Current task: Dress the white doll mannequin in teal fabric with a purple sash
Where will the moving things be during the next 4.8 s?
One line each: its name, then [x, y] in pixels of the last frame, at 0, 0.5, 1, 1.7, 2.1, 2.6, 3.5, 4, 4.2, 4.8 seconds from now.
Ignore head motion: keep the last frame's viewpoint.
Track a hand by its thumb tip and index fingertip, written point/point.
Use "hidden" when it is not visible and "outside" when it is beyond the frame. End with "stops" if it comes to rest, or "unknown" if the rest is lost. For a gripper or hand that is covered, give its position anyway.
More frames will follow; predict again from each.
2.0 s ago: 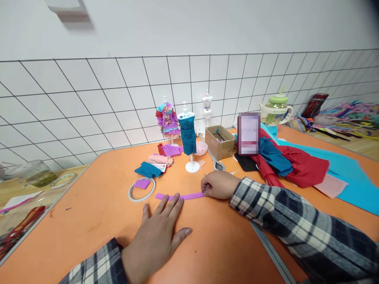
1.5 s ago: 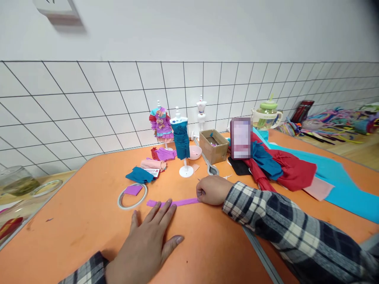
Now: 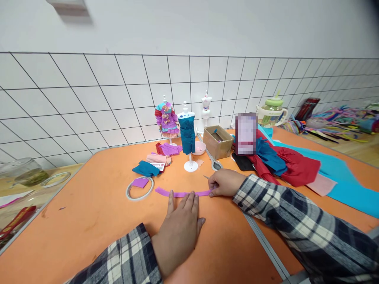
purple fabric sash strip: [183, 194] [183, 194] [184, 194] [184, 193] [185, 194] [199, 194] [201, 186] [202, 189] [202, 188] [178, 214]
left hand: [205, 216]/[201, 197] [212, 221]/[204, 196] [213, 222]/[203, 197] [213, 223]/[205, 197] [212, 223]/[206, 197] [202, 215]/[200, 194] [192, 198]/[193, 193] [202, 200]/[202, 194] [198, 199]/[203, 199] [192, 228]/[202, 229]
right hand: [210, 196]/[212, 192] [210, 193]/[214, 193] [212, 198]/[218, 190] [220, 205]/[209, 199] [226, 202]/[217, 200] [202, 199]/[201, 192] [222, 169]/[221, 169] [218, 171]/[217, 173] [222, 165]/[219, 165] [187, 207]/[188, 208]

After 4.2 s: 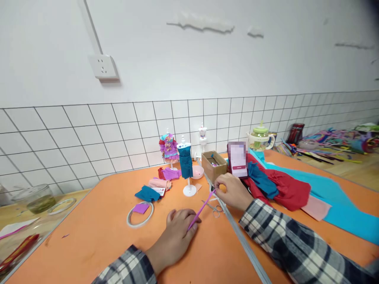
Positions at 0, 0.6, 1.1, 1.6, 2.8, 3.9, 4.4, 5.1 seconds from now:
purple fabric sash strip: [200, 211] [177, 238] [188, 187] [179, 182] [177, 170] [181, 168] [190, 167] [195, 168]
white doll mannequin in teal dress: [186, 163] [186, 163] [186, 163] [187, 161] [185, 183] [186, 183] [185, 182] [187, 190]
left hand: [197, 222]/[202, 223] [188, 249]/[200, 253] [139, 161]/[156, 156] [185, 157]/[185, 150] [182, 172]/[183, 158] [187, 170]/[188, 161] [186, 169]/[181, 158] [186, 183]/[192, 176]
right hand: [218, 188]/[215, 187] [186, 229]/[186, 231] [189, 185]/[190, 188] [188, 174]/[184, 177] [188, 166]/[185, 162] [188, 166]/[186, 165] [193, 167]/[190, 161] [197, 161]/[197, 157]

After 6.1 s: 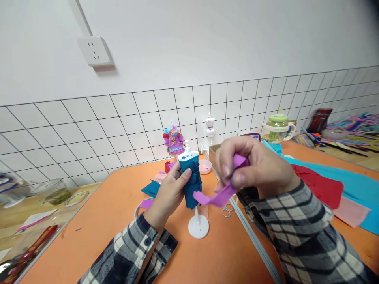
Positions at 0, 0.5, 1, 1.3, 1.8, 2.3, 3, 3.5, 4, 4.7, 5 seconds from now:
purple fabric sash strip: [223, 195] [193, 169] [192, 170] [194, 174] [195, 182] [192, 184] [194, 170] [200, 168] [206, 168] [192, 175] [182, 172]
white doll mannequin in teal dress: [192, 183] [193, 188] [193, 187] [192, 190] [193, 195] [190, 196] [189, 190] [195, 190] [203, 203] [193, 191] [190, 193]
left hand: [193, 170]/[195, 164] [194, 174]/[196, 159] [197, 183]/[195, 157] [190, 185]/[193, 158] [190, 191]/[195, 168] [186, 188]/[179, 162] [188, 177]/[187, 160] [197, 177]/[196, 164] [197, 186]/[201, 164] [181, 188]/[187, 166] [178, 185]/[183, 163]
right hand: [219, 177]/[219, 168] [195, 165]/[194, 162] [197, 160]/[196, 157] [199, 161]/[197, 159] [198, 168]/[185, 159] [196, 170]/[184, 161] [198, 164]/[187, 153] [201, 157]/[195, 152] [203, 151]/[199, 144] [193, 158]/[191, 155] [188, 159]/[188, 159]

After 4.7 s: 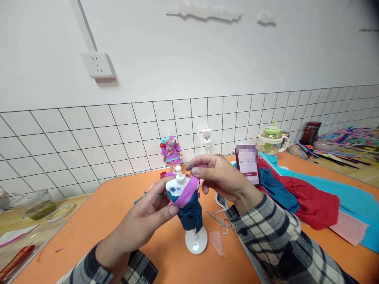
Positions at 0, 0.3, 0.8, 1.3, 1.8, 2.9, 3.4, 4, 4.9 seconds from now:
purple fabric sash strip: [188, 192] [178, 188] [155, 178] [153, 168] [163, 169] [201, 245] [203, 246] [208, 267] [207, 265]
white doll mannequin in teal dress: [189, 209] [186, 212] [174, 212] [173, 203] [169, 198] [191, 246] [193, 251] [196, 263] [195, 256]
left hand: [177, 205]/[183, 181] [173, 203]/[179, 178] [154, 198]/[165, 183] [158, 187]/[164, 170] [162, 184]/[163, 161] [198, 251]/[200, 234] [202, 253]/[200, 247] [204, 278]/[210, 267] [198, 263]/[208, 262]
right hand: [190, 174]/[187, 170] [184, 175]/[185, 175] [185, 179]/[177, 176] [182, 184]/[171, 173] [178, 189]/[175, 175] [208, 251]/[198, 220] [207, 246]/[201, 231] [205, 244]/[197, 237] [202, 257]/[198, 243]

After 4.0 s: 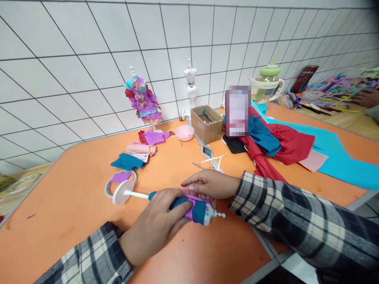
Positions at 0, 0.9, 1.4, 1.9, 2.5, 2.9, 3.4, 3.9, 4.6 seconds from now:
purple fabric sash strip: [191, 205] [189, 205] [146, 178] [113, 157] [96, 111] [93, 105] [90, 105] [55, 96] [56, 119]
white doll mannequin in teal dress: [179, 204] [177, 200] [127, 170] [114, 159] [121, 159] [121, 156] [126, 165] [108, 172] [107, 182]
left hand: [187, 213]/[193, 204] [180, 204]/[191, 202] [129, 176]/[146, 179] [132, 161]/[124, 148] [100, 140]/[128, 138] [94, 136]/[123, 137] [101, 139]/[120, 145] [73, 148]/[118, 147] [74, 167]/[118, 158]
right hand: [188, 189]/[180, 185] [184, 200]/[181, 190] [139, 164]/[131, 145] [133, 134]/[111, 124] [127, 138]/[134, 135] [126, 136]/[124, 119] [137, 130]/[119, 135] [124, 141]/[91, 145] [68, 175]/[95, 159]

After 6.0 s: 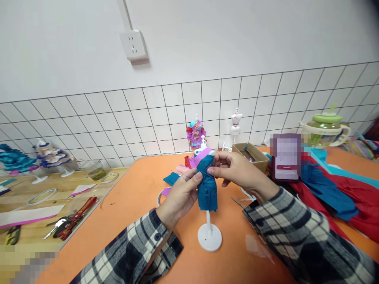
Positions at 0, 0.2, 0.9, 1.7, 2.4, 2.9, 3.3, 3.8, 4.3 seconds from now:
purple fabric sash strip: [201, 156] [198, 154] [207, 161] [203, 162] [201, 158] [198, 156] [201, 159] [203, 156] [207, 166]
white doll mannequin in teal dress: [206, 183] [202, 179] [204, 178] [208, 181] [202, 182] [196, 176] [200, 177] [199, 174] [203, 195]
left hand: [205, 174]/[207, 171] [204, 171]/[202, 170] [205, 178]/[197, 173] [196, 172]/[197, 175] [193, 170]/[195, 175] [190, 167]/[191, 171] [192, 171]/[194, 174] [207, 180]/[195, 163] [205, 190]/[211, 188]
right hand: [206, 172]/[209, 169] [205, 172]/[204, 166] [202, 169]/[203, 166] [204, 164]/[206, 166] [199, 167]/[201, 168] [199, 173]/[196, 172] [201, 169]/[199, 169] [200, 167]/[201, 165] [214, 159]/[210, 153]

